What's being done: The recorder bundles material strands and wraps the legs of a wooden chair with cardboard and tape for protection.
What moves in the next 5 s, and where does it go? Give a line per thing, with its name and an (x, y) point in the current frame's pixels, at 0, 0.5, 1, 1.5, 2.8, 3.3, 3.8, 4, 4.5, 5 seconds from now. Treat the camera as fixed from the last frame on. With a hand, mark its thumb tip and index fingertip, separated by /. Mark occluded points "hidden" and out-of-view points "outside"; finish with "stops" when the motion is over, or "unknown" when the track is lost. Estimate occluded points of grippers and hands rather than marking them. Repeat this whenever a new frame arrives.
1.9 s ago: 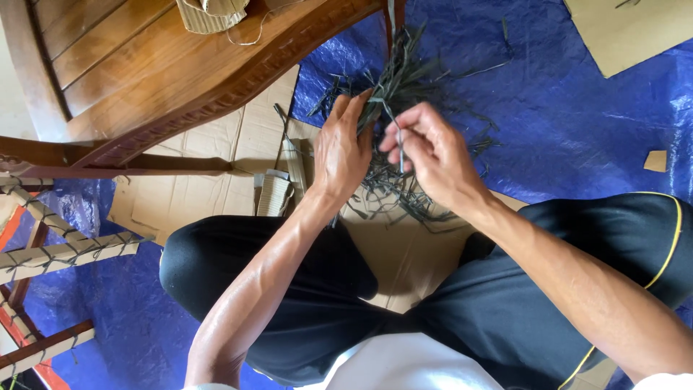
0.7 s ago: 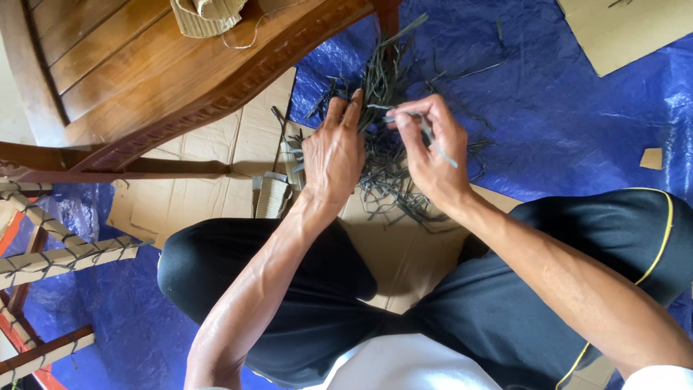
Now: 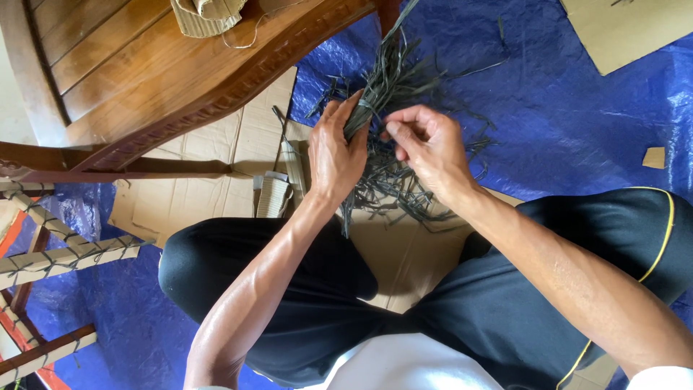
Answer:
bundle of dark grey plastic strands: (366, 106) (368, 109) (373, 104) (382, 103) (353, 104) (394, 116) (362, 107) (375, 107) (403, 126) (391, 131)
left hand: (362, 120)/(359, 88) (367, 122)/(358, 96) (361, 103)/(350, 96) (389, 119)/(386, 108) (331, 94)/(312, 85) (340, 155)/(357, 127) (331, 113)/(337, 110) (342, 108)/(348, 104) (392, 140)/(397, 128) (378, 127)/(378, 131)
right hand: (389, 126)/(386, 123) (389, 129)/(385, 126) (393, 123)/(385, 125) (398, 115)/(392, 116) (430, 106)/(427, 110) (462, 84)/(459, 84) (442, 98)/(442, 101) (410, 127)/(415, 127) (412, 119)/(414, 114) (421, 117)/(428, 97)

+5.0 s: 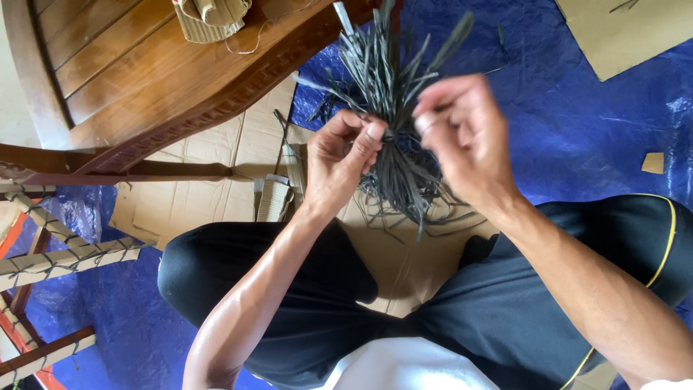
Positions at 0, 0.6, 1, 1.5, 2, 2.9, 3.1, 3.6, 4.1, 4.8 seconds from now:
bundle of dark grey plastic strands: (392, 134) (387, 128) (385, 139) (382, 146) (388, 143) (387, 126) (392, 129) (394, 131) (393, 126) (400, 127)
left hand: (379, 130)/(379, 134) (385, 136)/(377, 121) (396, 141)/(389, 116) (375, 139)/(373, 118) (380, 151)/(386, 140) (383, 134)/(382, 124) (380, 134)/(389, 119) (393, 147)/(386, 136) (386, 133)/(383, 121) (396, 137)/(381, 124)
right hand: (422, 120)/(428, 101) (404, 132)/(404, 127) (392, 156)/(388, 142) (403, 141)/(395, 141) (406, 127)/(404, 135) (402, 136)/(403, 133) (398, 143)/(400, 139) (406, 133)/(409, 132) (396, 129)/(404, 119) (406, 124)/(412, 118)

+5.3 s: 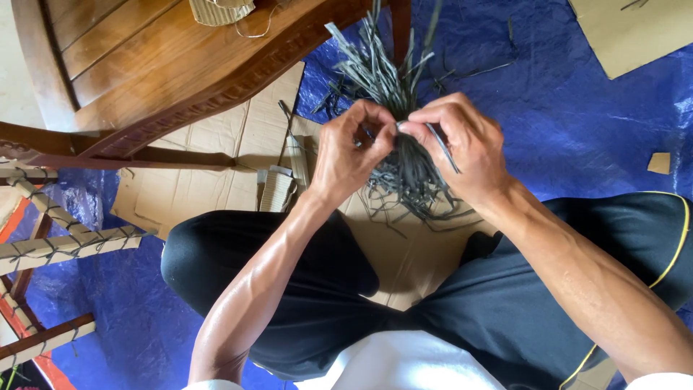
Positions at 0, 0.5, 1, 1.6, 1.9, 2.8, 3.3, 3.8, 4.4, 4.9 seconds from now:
bundle of dark grey plastic strands: (401, 124) (418, 110) (558, 101) (486, 128) stops
short folded cardboard strip: (299, 163) (299, 163) (299, 163) (299, 163) (323, 167) (372, 159) (364, 161) stops
left hand: (390, 130)/(388, 122) (407, 113)/(404, 108) (368, 184)/(347, 166) (326, 187)/(301, 177) (337, 188)/(322, 183) (382, 177)/(375, 162) (198, 32)/(176, 15) outside outside outside
right hand: (405, 127)/(420, 118) (419, 120)/(423, 110) (541, 98)/(566, 87) (429, 150)/(447, 119) (419, 163)/(422, 152) (374, 150)/(376, 138) (370, 96)/(376, 72) outside outside outside

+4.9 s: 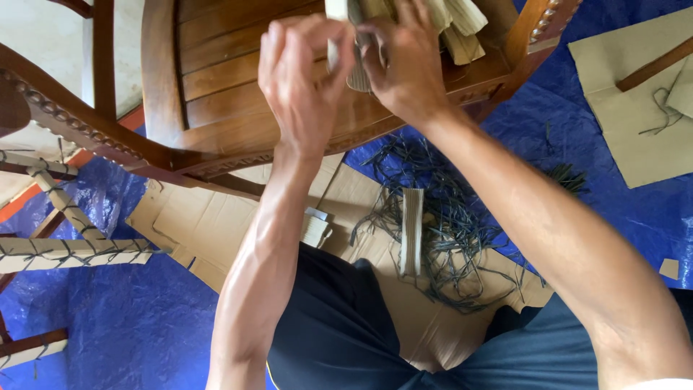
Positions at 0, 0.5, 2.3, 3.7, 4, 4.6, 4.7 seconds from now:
long pale cardboard sleeve: (342, 22) (411, 86) (502, 113) (514, 58) (509, 62) (503, 63) (502, 63)
left hand: (346, 30)/(331, 29) (400, 100)/(341, 62) (508, 68)/(496, 84) (530, 24)/outside (526, 21)/outside outside outside
right hand: (361, 50)/(365, 32) (438, 104)/(436, 81) (560, 107)/(550, 114) unknown

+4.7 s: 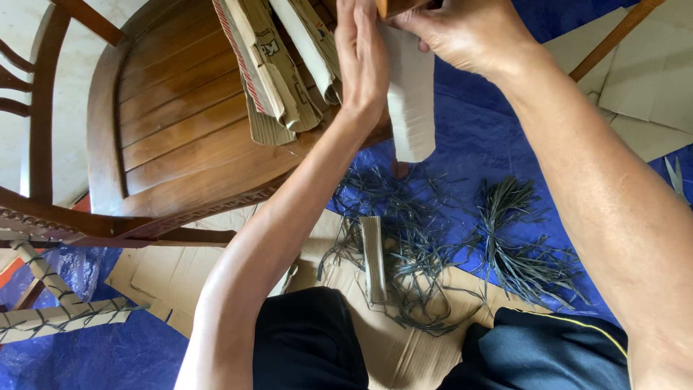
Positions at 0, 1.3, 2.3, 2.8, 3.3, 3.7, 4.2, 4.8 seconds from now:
long pale cardboard sleeve: (412, 89) (419, 121) (423, 144) (421, 138) (416, 95) (414, 126) stops
single dark plastic tie strand: hidden (386, 18) (389, 41) (401, 29) (401, 57) (403, 40) (411, 56) (415, 56)
left hand: (363, 7)/outside (390, 26)/(378, 23) (388, 66)/(388, 53) (395, 87)/(337, 29) (436, 64)/(370, 19) (425, 61)/(358, 7) (405, 61)/(392, 26) (393, 26)/(404, 52)
right hand: (393, 17)/(396, 16) (434, 39)/(416, 22) (403, 40)/(397, 28) (395, 36)/(390, 32) (416, 40)/(408, 41) (407, 49)/(413, 46) (426, 44)/(433, 49) (420, 35)/(422, 40)

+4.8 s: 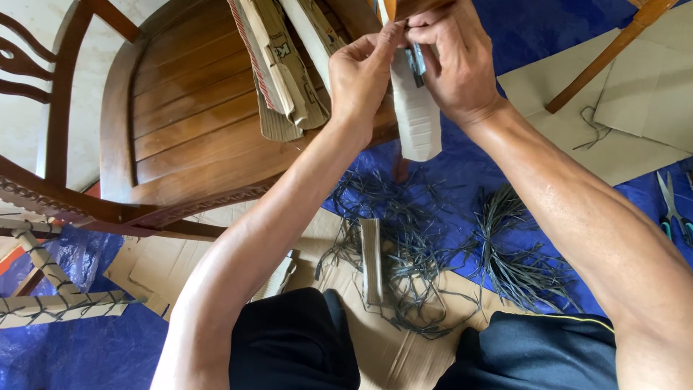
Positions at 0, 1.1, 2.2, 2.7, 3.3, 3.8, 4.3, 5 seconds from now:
single dark plastic tie strand: (413, 52) (402, 27) (402, 27) (423, 16) (404, 30) (406, 36) (394, 33) (393, 36)
left hand: (394, 26)/(403, 50) (364, 28)/(367, 31) (344, 8)/(350, 19) (351, 3)/(356, 12) (357, 16)/(359, 21) (405, 53)/(390, 44) (386, 47)/(383, 36) (392, 43)/(389, 30)
right hand: (418, 33)/(419, 36) (429, 26)/(437, 36) (457, 9)/(462, 23) (446, 26)/(443, 26) (416, 31)/(422, 32) (398, 54)/(403, 41) (407, 28)/(414, 28) (417, 25)/(418, 20)

